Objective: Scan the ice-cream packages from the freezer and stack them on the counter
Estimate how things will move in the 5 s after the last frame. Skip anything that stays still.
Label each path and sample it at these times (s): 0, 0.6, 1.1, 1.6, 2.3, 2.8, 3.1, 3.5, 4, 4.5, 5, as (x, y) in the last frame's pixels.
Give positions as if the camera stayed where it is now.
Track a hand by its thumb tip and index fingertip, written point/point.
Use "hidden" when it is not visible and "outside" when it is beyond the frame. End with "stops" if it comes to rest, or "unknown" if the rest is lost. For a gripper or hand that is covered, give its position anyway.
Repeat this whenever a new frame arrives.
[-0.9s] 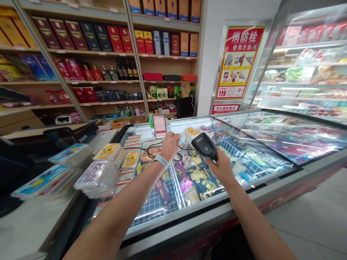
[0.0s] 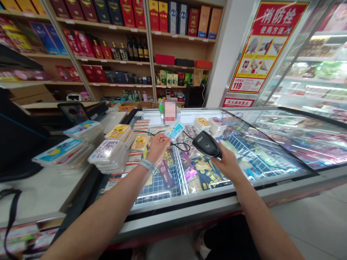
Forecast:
black barcode scanner: (207, 144) (204, 147) (204, 148) (204, 147) (204, 145) (205, 146) (204, 145) (203, 147) (203, 147) (202, 148) (196, 148)
blue-label flat package: (175, 131) (176, 132) (177, 132) (167, 125) (151, 135) (141, 141) stops
yellow-label flat package: (202, 122) (202, 122) (202, 122) (202, 122) (202, 122) (202, 122) (202, 122) (202, 122) (197, 123) (177, 136) (166, 137)
left hand: (173, 139)/(168, 138) (175, 140)/(169, 139) (175, 140)/(170, 139) (161, 131)/(158, 128) (140, 143)/(142, 140) (167, 142)/(170, 135) (187, 134)/(192, 126) (202, 132)/(206, 123) (196, 130)/(200, 126) (172, 140)/(172, 138) (166, 145)/(164, 142)
right hand: (211, 155)/(210, 147) (209, 158)/(208, 149) (210, 158)/(208, 151) (211, 157)/(208, 150) (210, 156)/(209, 149) (211, 157)/(209, 147) (211, 157)/(209, 147) (213, 158)/(208, 147) (213, 159)/(207, 148) (211, 159)/(206, 149) (203, 159)/(201, 152)

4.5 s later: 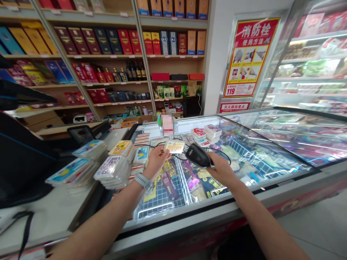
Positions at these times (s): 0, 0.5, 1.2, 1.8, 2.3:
black barcode scanner: (198, 155) (193, 156) (192, 159) stops
yellow-label flat package: (175, 147) (163, 148) (161, 147) (160, 147) (145, 141)
left hand: (170, 151)/(170, 149) (165, 156)/(163, 153) (164, 155)/(160, 155) (164, 154)/(160, 153) (141, 149)/(144, 145)
right hand: (209, 166)/(202, 156) (200, 166)/(197, 160) (200, 169)/(196, 160) stops

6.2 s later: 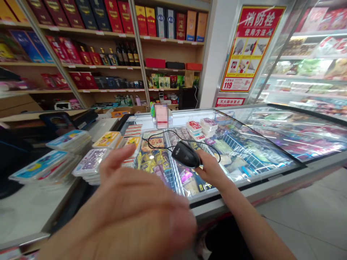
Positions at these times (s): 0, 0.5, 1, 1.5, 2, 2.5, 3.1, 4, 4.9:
red-label flat package: (194, 125) (194, 125) (194, 125) (194, 130) (167, 136) (155, 138) (155, 138) hidden (130, 140)

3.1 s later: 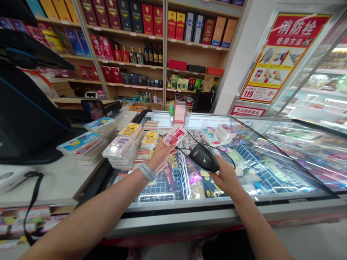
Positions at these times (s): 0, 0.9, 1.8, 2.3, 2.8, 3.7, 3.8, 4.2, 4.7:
red-label flat package: (175, 136) hidden (149, 134) stops
blue-label flat package: (209, 134) (209, 134) (209, 134) (209, 134) (209, 134) (209, 134) (209, 135) (196, 136) (179, 140)
left hand: (179, 143)/(176, 138) (158, 135)/(162, 127) (162, 150)/(161, 145) (169, 151)/(171, 140) (192, 150)/(198, 140) (211, 144)/(211, 141) (210, 143)/(211, 141) (190, 134)/(192, 136) (174, 142)/(174, 142)

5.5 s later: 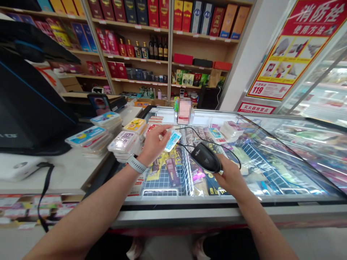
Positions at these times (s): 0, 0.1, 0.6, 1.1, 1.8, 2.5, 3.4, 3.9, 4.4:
blue-label flat package: (172, 141) (172, 141) (172, 141) (172, 141) (163, 134) (154, 128) stops
left hand: (170, 133)/(172, 128) (171, 133)/(172, 128) (170, 134)/(172, 128) (169, 132)/(171, 127) (149, 126)/(155, 122) (148, 132)/(154, 129) (200, 141)/(203, 133) (218, 142)/(216, 136) (215, 139)/(215, 138)

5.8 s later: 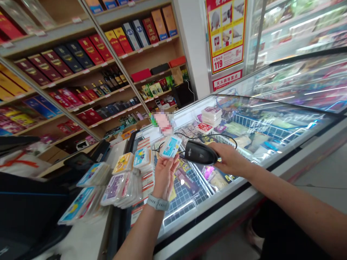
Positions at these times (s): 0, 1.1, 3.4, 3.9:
blue-label flat package: (171, 147) (170, 145) (135, 156) (135, 156)
red-label flat package: (204, 128) (204, 128) (204, 128) (190, 127)

